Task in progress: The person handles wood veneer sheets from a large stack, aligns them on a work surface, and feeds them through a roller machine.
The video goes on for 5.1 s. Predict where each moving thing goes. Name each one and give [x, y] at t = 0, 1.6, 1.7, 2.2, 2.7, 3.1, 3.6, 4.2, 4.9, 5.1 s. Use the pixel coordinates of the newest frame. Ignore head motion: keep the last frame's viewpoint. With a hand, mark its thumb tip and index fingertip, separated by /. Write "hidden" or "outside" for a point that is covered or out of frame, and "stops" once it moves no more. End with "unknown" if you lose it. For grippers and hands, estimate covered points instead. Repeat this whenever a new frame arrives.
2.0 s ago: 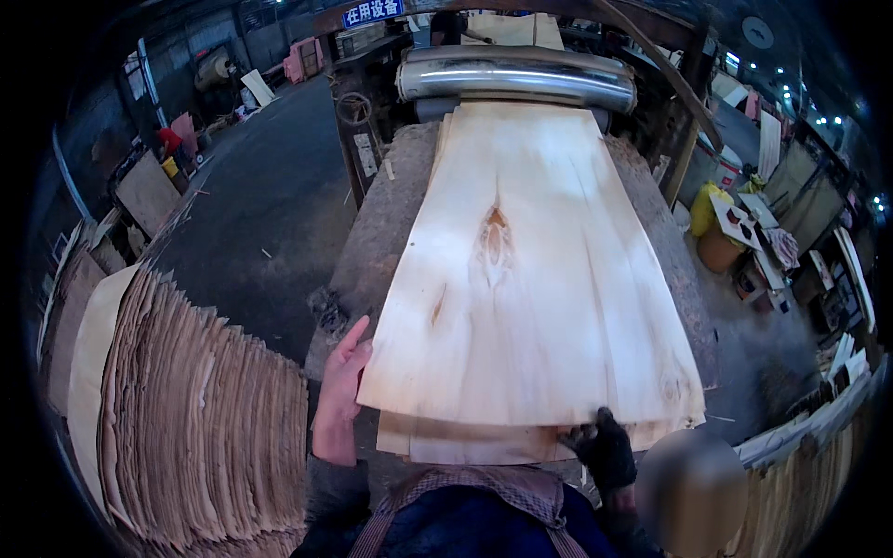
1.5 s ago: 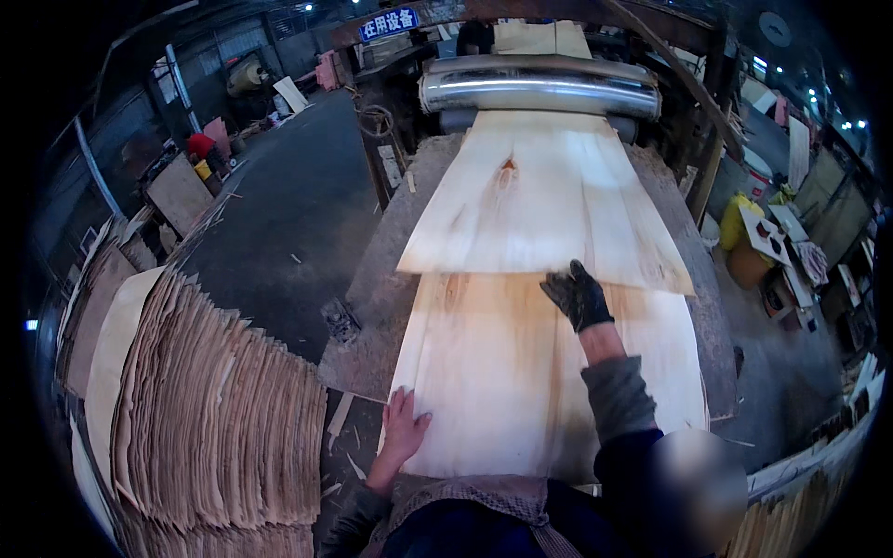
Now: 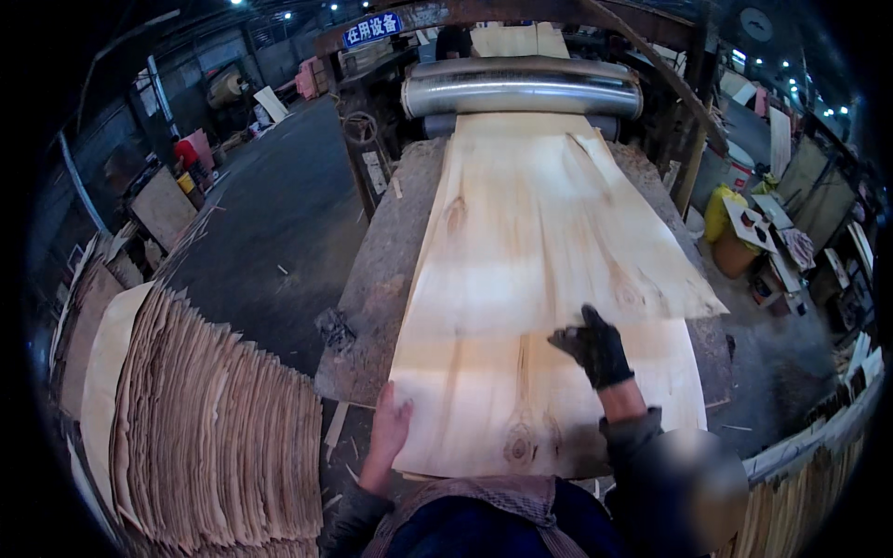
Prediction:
veneer sheet with round knot: [530, 391] [508, 269] [526, 242] [498, 166] [498, 166] hidden hidden hidden hidden hidden
split veneer sheet with notched corners: hidden [492, 434] [492, 434] [525, 338] [513, 318] [503, 300] [544, 233] [525, 149] hidden hidden
veneer sheet with two brown streaks: hidden hidden hidden hidden hidden hidden [529, 404] [528, 313] [498, 296] [529, 257]
left hand: [409, 404]/[389, 383] [356, 361]/[363, 347] [379, 380]/[376, 366] [417, 419]/[402, 398] [404, 411]/[404, 375] [381, 380]/[377, 341] [418, 409]/[401, 385] [406, 420]/[398, 402] [367, 373]/[369, 349] [376, 377]/[377, 366]
right hand: [587, 308]/[576, 318] [595, 380]/[591, 387] [595, 330]/[579, 343] [550, 271]/[540, 266] [568, 457]/[544, 460] [591, 469]/[582, 455] [577, 305]/[556, 314] [544, 381]/[526, 380] [572, 471]/[590, 461] [609, 374]/[593, 385]

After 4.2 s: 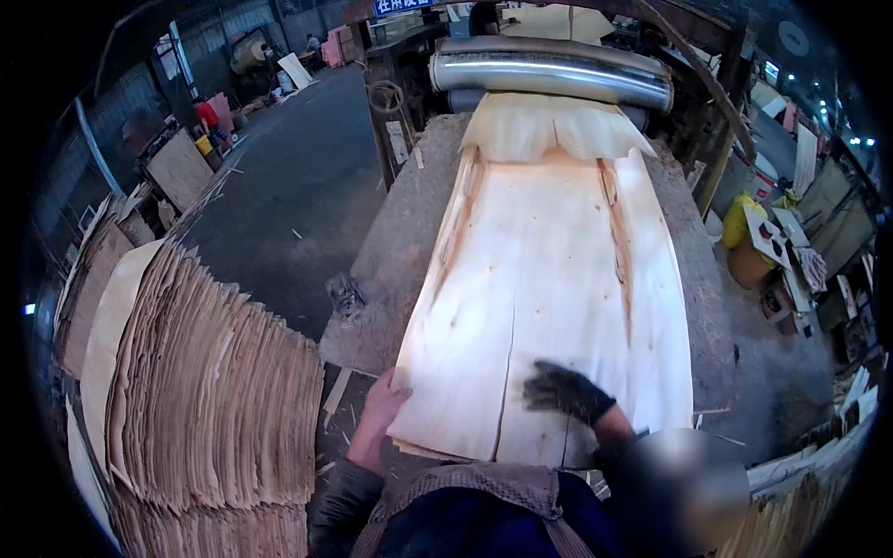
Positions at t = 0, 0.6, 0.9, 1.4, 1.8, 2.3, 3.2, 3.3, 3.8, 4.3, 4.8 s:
veneer sheet with two brown streaks: [544, 293] [521, 269] [553, 235] [565, 165] [555, 113] [555, 113] hidden hidden hidden hidden hidden
veneer sheet with central brown streak: hidden hidden [519, 420] [519, 420] [554, 282] [542, 282] [567, 163] [567, 163] [567, 163] hidden hidden
pale veneer sheet with thin crack: hidden hidden hidden hidden hidden hidden [539, 335] [545, 322] [553, 280] [553, 267] [574, 205]
left hand: [409, 391]/[403, 371] [376, 339]/[380, 314] [384, 344]/[386, 333] [431, 396]/[411, 371] [420, 389]/[420, 372] [402, 361]/[400, 328] [433, 399]/[407, 370] [429, 398]/[409, 375] [423, 382]/[423, 352] [396, 353]/[398, 324] [433, 389]/[411, 361]
right hand: [553, 365]/[534, 362] [570, 459]/[589, 451] [618, 365]/[601, 374] [593, 219]/[581, 219] [559, 353]/[541, 345] [587, 461]/[570, 467] [584, 248]/[571, 243] [567, 272]/[557, 265] [569, 454]/[548, 456] [585, 450]/[571, 454] [593, 292]/[583, 297]

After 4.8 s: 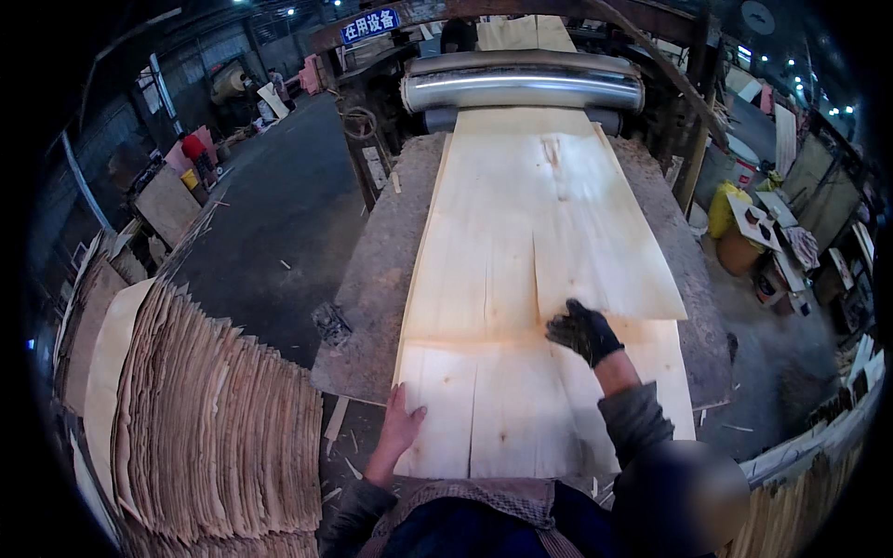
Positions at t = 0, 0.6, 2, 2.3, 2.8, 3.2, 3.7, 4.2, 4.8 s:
pale veneer sheet with thin crack: [544, 216] [515, 149] hidden hidden hidden hidden hidden hidden hidden
cracked veneer sheet with short streak: [523, 405] [525, 314] [502, 178] [502, 178] [502, 178] hidden hidden hidden hidden
veneer sheet with curved brown stain: hidden hidden [534, 354] [534, 354] [540, 273] [528, 274] [532, 264] stops
left hand: [423, 410]/[399, 384] [405, 405]/[401, 378] [438, 430]/[419, 403] [433, 424]/[411, 399] [425, 407]/[423, 382] [390, 406]/[388, 379] [427, 391]/[414, 369] [445, 385]/[429, 365] [458, 383]/[440, 367]
right hand: [573, 301]/[564, 307] [548, 393]/[528, 390] [552, 270]/[541, 264] [534, 376]/[518, 371] [561, 446]/[541, 452] [565, 441]/[556, 443] [570, 447]/[554, 451] [623, 417]/[611, 414] [726, 167]/[730, 146]

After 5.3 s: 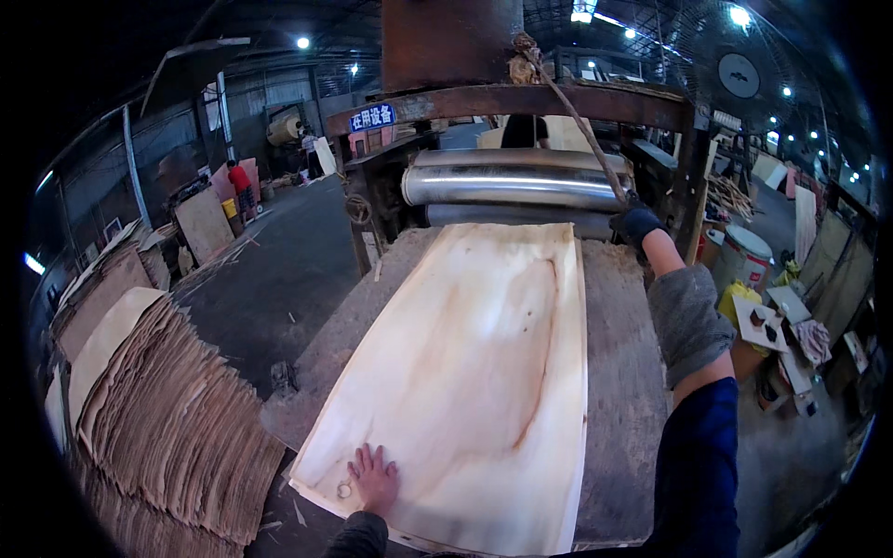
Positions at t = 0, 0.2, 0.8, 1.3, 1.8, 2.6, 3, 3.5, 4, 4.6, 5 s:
long wooden stick: [586, 137] [585, 135] [582, 145] [628, 260] [660, 374] [638, 388] [639, 394] [641, 404] [643, 416] stops
left hand: [393, 466]/[379, 449] [393, 468]/[379, 450] [394, 471]/[379, 454] [395, 464]/[381, 448] [386, 460]/[374, 443] [388, 463]/[375, 445] [385, 466]/[373, 448] [391, 466]/[380, 443] [460, 485]/[472, 462] unknown
right hand: [614, 221]/[628, 195] [622, 218]/[625, 195] [615, 262]/[624, 232] [670, 451]/[662, 430] [634, 544]/[629, 525] [618, 534]/[618, 526] [635, 537]/[640, 528] outside/[596, 553] unknown

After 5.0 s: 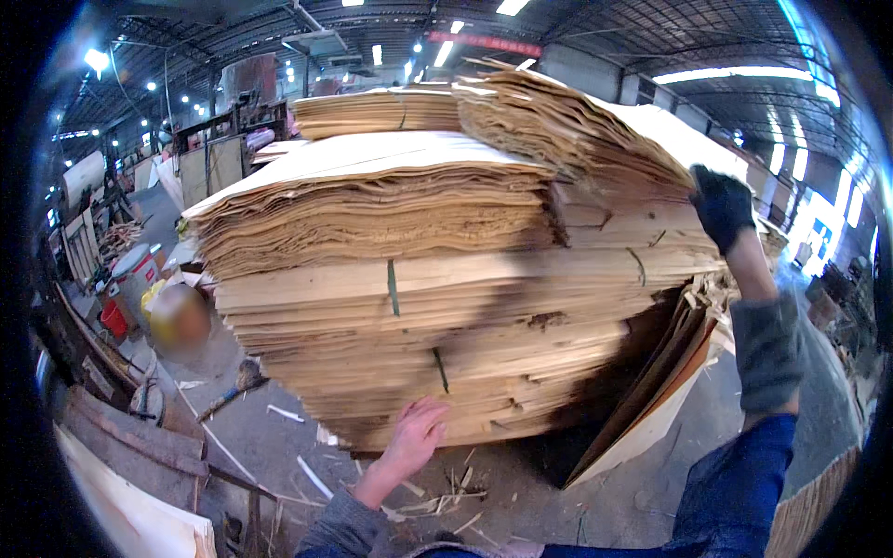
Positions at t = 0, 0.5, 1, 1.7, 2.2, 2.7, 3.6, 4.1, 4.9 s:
bundle of veneer sheets: [600, 128] [717, 209] [790, 322] [740, 305] [738, 320] [779, 375] outside hidden hidden
left hand: [440, 422]/[446, 406] [506, 200]/[524, 206] [710, 295]/[673, 254] [639, 395]/[629, 375] [633, 350]/[615, 344] [710, 430]/[686, 407] unknown
right hand: [696, 192]/[697, 170] [799, 344]/[809, 323] [795, 396]/[807, 388] [736, 399]/[726, 392] [729, 459]/[727, 455] [735, 431]/[731, 430] [473, 519]/[462, 511] [315, 523]/[308, 513] [266, 529]/[263, 528]

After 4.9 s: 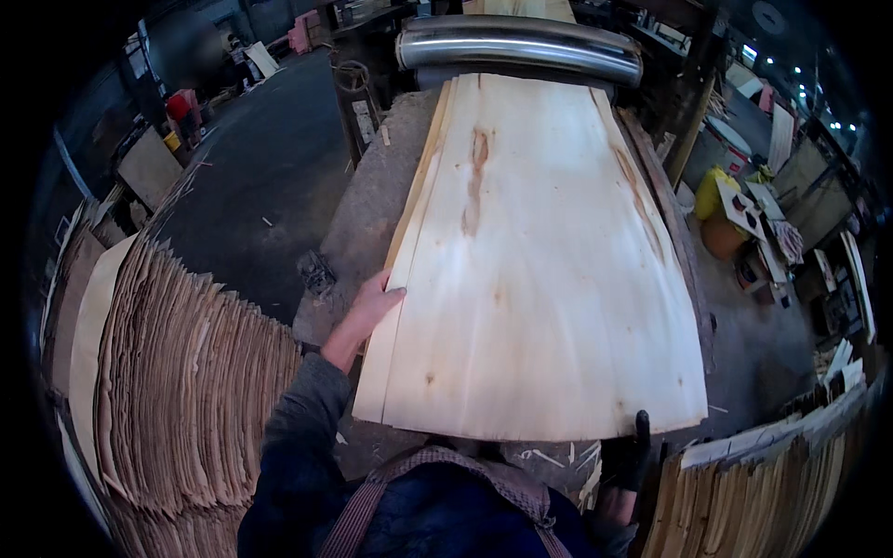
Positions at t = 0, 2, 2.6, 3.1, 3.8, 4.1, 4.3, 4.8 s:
bundle of veneer sheets: [537, 251] [398, 201] stops
veneer sheet with reddish marks: [544, 244] [493, 68] hidden hidden hidden hidden hidden hidden
pale veneer sheet with faint streak: hidden [514, 230] [508, 167] [520, 105] [520, 105] hidden hidden hidden
veneer sheet with splintered edge: hidden hidden [486, 330] [486, 330] [499, 225] [502, 214] [504, 188] [531, 118]
left hand: [408, 293]/[407, 278] [408, 284]/[419, 257] [366, 210]/[385, 199] [410, 327]/[394, 305] [400, 245]/[410, 220] [395, 279]/[401, 253] [400, 241]/[414, 224] [388, 309]/[376, 294]
right hand: [641, 416]/[631, 402] [592, 412]/[562, 414] [625, 229]/[614, 225] [546, 159]/[538, 164] [606, 408]/[573, 430] [624, 396]/[595, 389] [628, 327]/[610, 324] [579, 165]/[570, 162]

